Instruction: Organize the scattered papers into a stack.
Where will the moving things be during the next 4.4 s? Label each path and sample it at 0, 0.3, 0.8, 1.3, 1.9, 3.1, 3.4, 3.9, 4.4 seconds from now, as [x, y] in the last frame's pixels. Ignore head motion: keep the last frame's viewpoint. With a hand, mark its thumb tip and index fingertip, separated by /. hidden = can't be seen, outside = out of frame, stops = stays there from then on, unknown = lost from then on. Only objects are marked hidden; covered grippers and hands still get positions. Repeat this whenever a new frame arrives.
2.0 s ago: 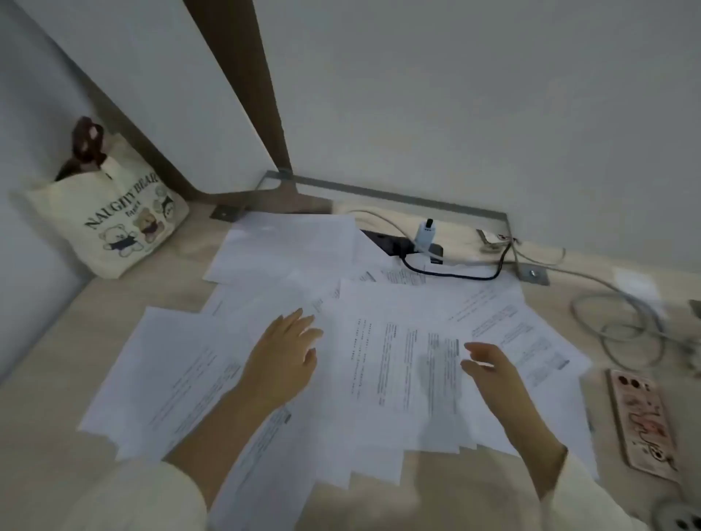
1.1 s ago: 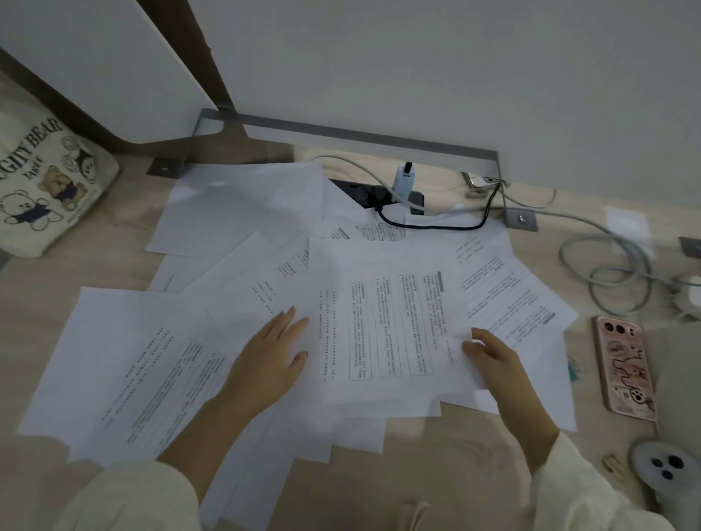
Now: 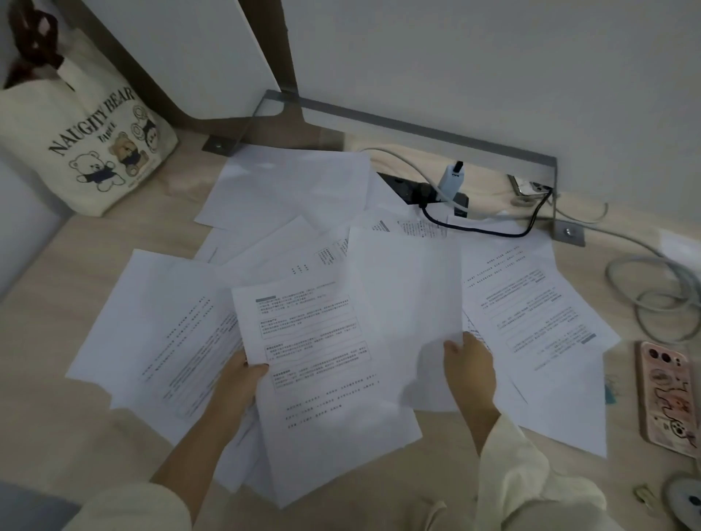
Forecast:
stack of printed papers: [323, 378] [318, 371] [307, 416] [313, 424] [293, 383] [288, 374] [289, 366] [291, 372] [295, 396]
sheet with dense text: [405, 312] [469, 243] [347, 338] [334, 340] [391, 374] [288, 367] [289, 364] [290, 371] [288, 391]
sheet with boxed text: [323, 257] [323, 257] [323, 257] [323, 257] [323, 257] [320, 256] [306, 239] [353, 217] [369, 337]
left hand: [276, 359]/[282, 334] [262, 350]/[242, 317] [274, 342]/[290, 344] [273, 366]/[282, 364] [261, 361]/[274, 367] [228, 355]/[225, 329] [232, 353]/[228, 331] [228, 360]/[223, 321] [262, 375]/[266, 329]
right hand: [452, 341]/[452, 345] [528, 280]/[518, 263] [326, 393]/[322, 389] [345, 449]/[339, 438] [460, 421]/[459, 409] [395, 312]/[397, 313] [373, 305]/[373, 308] [433, 255]/[434, 253] [450, 300]/[446, 301]

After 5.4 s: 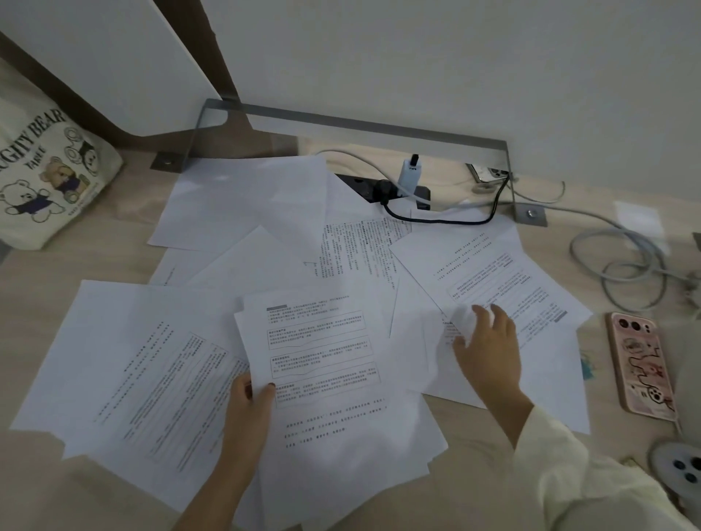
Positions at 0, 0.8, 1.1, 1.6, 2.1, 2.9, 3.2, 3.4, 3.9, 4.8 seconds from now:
stack of printed papers: [331, 389] [331, 392] [325, 409] [308, 439] [267, 441] [303, 420] [310, 409] [312, 409] [317, 408] [318, 419]
sheet with boxed text: [331, 383] [333, 387] [327, 406] [304, 439] [255, 436] hidden hidden hidden hidden hidden
sheet with boxed text: [493, 285] [466, 305] [378, 318] [344, 354] [363, 378] [304, 413] [308, 403] [311, 406] [316, 406] [321, 416]
left hand: [273, 381]/[268, 370] [271, 384]/[271, 373] [267, 392]/[270, 378] [235, 403]/[244, 391] [216, 416]/[225, 405] [231, 414]/[232, 389] [239, 402]/[241, 382] [244, 403]/[245, 385] [246, 404]/[250, 386] [250, 414]/[253, 393]
right hand: [460, 336]/[477, 307] [460, 347]/[457, 349] [387, 377]/[380, 374] [404, 397]/[397, 409] [427, 392]/[440, 389] [360, 354]/[344, 339] [421, 344]/[447, 318] [422, 347]/[444, 318] [431, 338]/[451, 318] [454, 340]/[446, 331]

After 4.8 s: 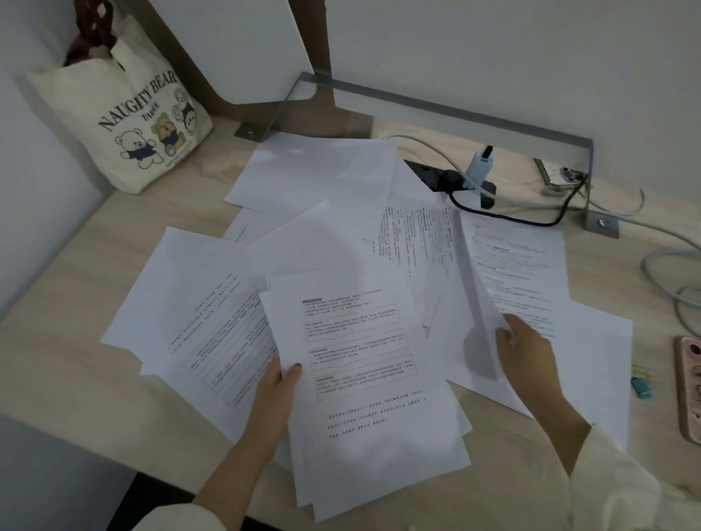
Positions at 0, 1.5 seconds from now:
stack of printed papers: [364, 381] [178, 397]
sheet with dense text: [517, 285] [166, 393]
sheet with boxed text: [225, 339] [278, 321]
left hand: [302, 363]/[306, 346] [112, 420]/[100, 394]
right hand: [507, 331]/[498, 322] [319, 362]/[347, 331]

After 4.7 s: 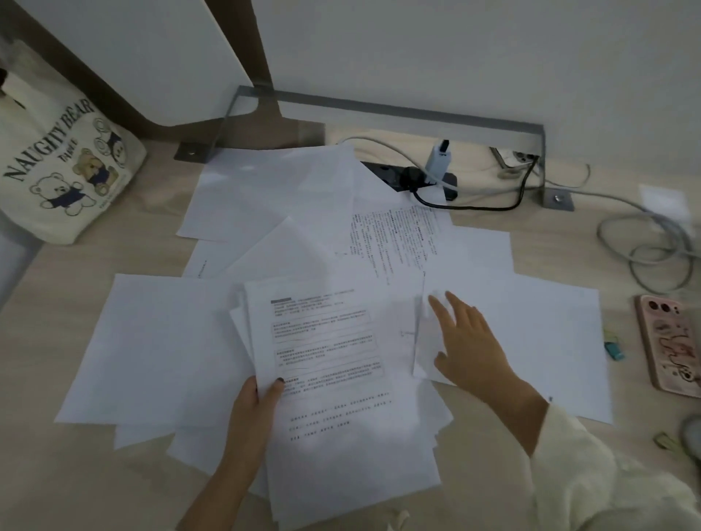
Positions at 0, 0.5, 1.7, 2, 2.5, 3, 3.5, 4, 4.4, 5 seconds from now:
stack of printed papers: [337, 389] [343, 388] [351, 462] [348, 455] [326, 460] [338, 408] [352, 400] [403, 300] [415, 329] [469, 358]
sheet with boxed text: [337, 383] [338, 380] [353, 482] [358, 480] [333, 493] hidden hidden hidden hidden hidden
sheet with boxed text: [515, 339] [519, 342] [358, 363] [343, 367] [334, 374] [342, 399] [351, 394] hidden hidden hidden
left hand: [283, 379]/[280, 365] [284, 381]/[282, 364] [241, 392]/[285, 390] [276, 411]/[279, 392] [258, 410]/[265, 396] [284, 396]/[278, 380] [303, 399]/[299, 372] [307, 331]/[296, 287] [323, 330]/[308, 296] [353, 303]/[346, 272]
right hand: [437, 343]/[436, 287] [497, 388]/[487, 357] [392, 392]/[377, 391] [386, 376]/[384, 397] [392, 310]/[400, 305] [422, 398]/[427, 409] [406, 394]/[423, 364] [460, 334]/[443, 291] [456, 336]/[443, 303] [473, 346]/[464, 309]

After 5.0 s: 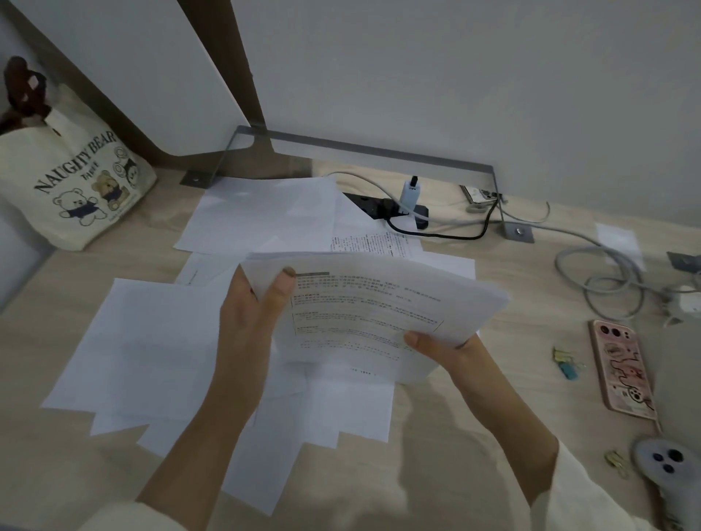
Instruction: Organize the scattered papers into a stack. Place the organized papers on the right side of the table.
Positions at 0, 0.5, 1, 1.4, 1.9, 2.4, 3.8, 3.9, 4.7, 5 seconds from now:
stack of printed papers: [361, 312] [362, 319] [402, 318] [483, 417] [497, 437] [486, 378] stops
sheet with dense text: [153, 350] [153, 350] [153, 350] [153, 350] [153, 350] [153, 350] [256, 320] [242, 329] [248, 376] [249, 376]
sheet with boxed text: [264, 277] [264, 277] [264, 277] [264, 277] [264, 277] [264, 277] hidden hidden [296, 291] [286, 287]
left hand: [287, 276]/[291, 259] [310, 285]/[295, 258] [338, 339]/[352, 317] [423, 379]/[429, 387] [435, 401]/[429, 420] [397, 377]/[396, 385] [168, 342]/[173, 347] [148, 313]/[153, 326] [164, 351]/[175, 346] [161, 354]/[172, 353]
right hand: [406, 336]/[403, 307] [398, 345]/[398, 315] [431, 350]/[428, 332] [532, 404]/[524, 399] [545, 433]/[547, 435] [506, 403]/[521, 380] [289, 284]/[283, 284] [318, 273]/[321, 260] [328, 314]/[331, 312] [305, 307]/[305, 316]

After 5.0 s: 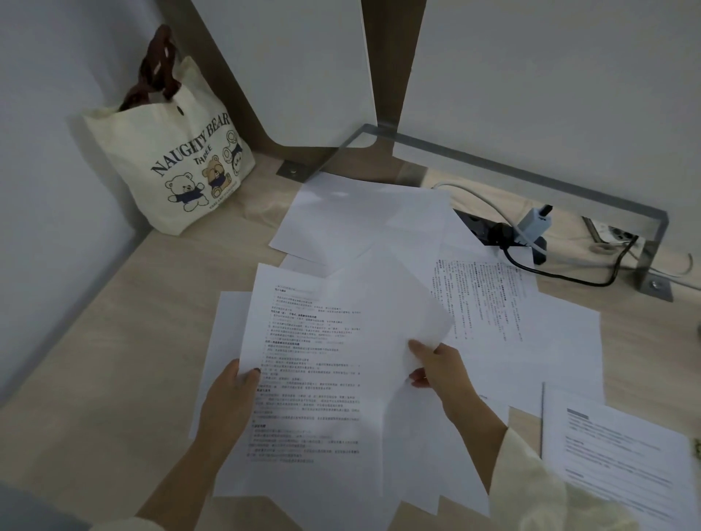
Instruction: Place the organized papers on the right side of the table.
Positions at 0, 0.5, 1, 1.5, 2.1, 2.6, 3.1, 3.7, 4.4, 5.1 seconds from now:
sheet with dense text: [312, 383] [339, 402] [307, 369] [283, 368] [199, 351] hidden hidden hidden hidden hidden
sheet with boxed text: [389, 312] [404, 311] [387, 386] [368, 413] [290, 403] [330, 397] [350, 391] [363, 407] [341, 435] [279, 351]
sheet with dense text: [227, 328] [227, 328] [227, 328] [227, 328] [359, 366] [461, 379] outside outside [464, 441] [387, 438]
left hand: [258, 369]/[265, 367] [286, 397]/[293, 383] [311, 410]/[317, 397] [313, 413]/[314, 394] [228, 418]/[232, 398] [263, 414]/[269, 390] [304, 403]/[270, 354] [314, 421]/[328, 394] [311, 409]/[313, 404] [312, 417]/[299, 382]
right hand: [413, 342]/[409, 351] [482, 340]/[469, 326] [461, 414]/[443, 423] [443, 426]/[431, 439] [398, 363]/[404, 366] [501, 316]/[465, 316] [637, 310]/[583, 283] [564, 326]/[585, 361] [476, 429]/[476, 436] [474, 419]/[476, 435]

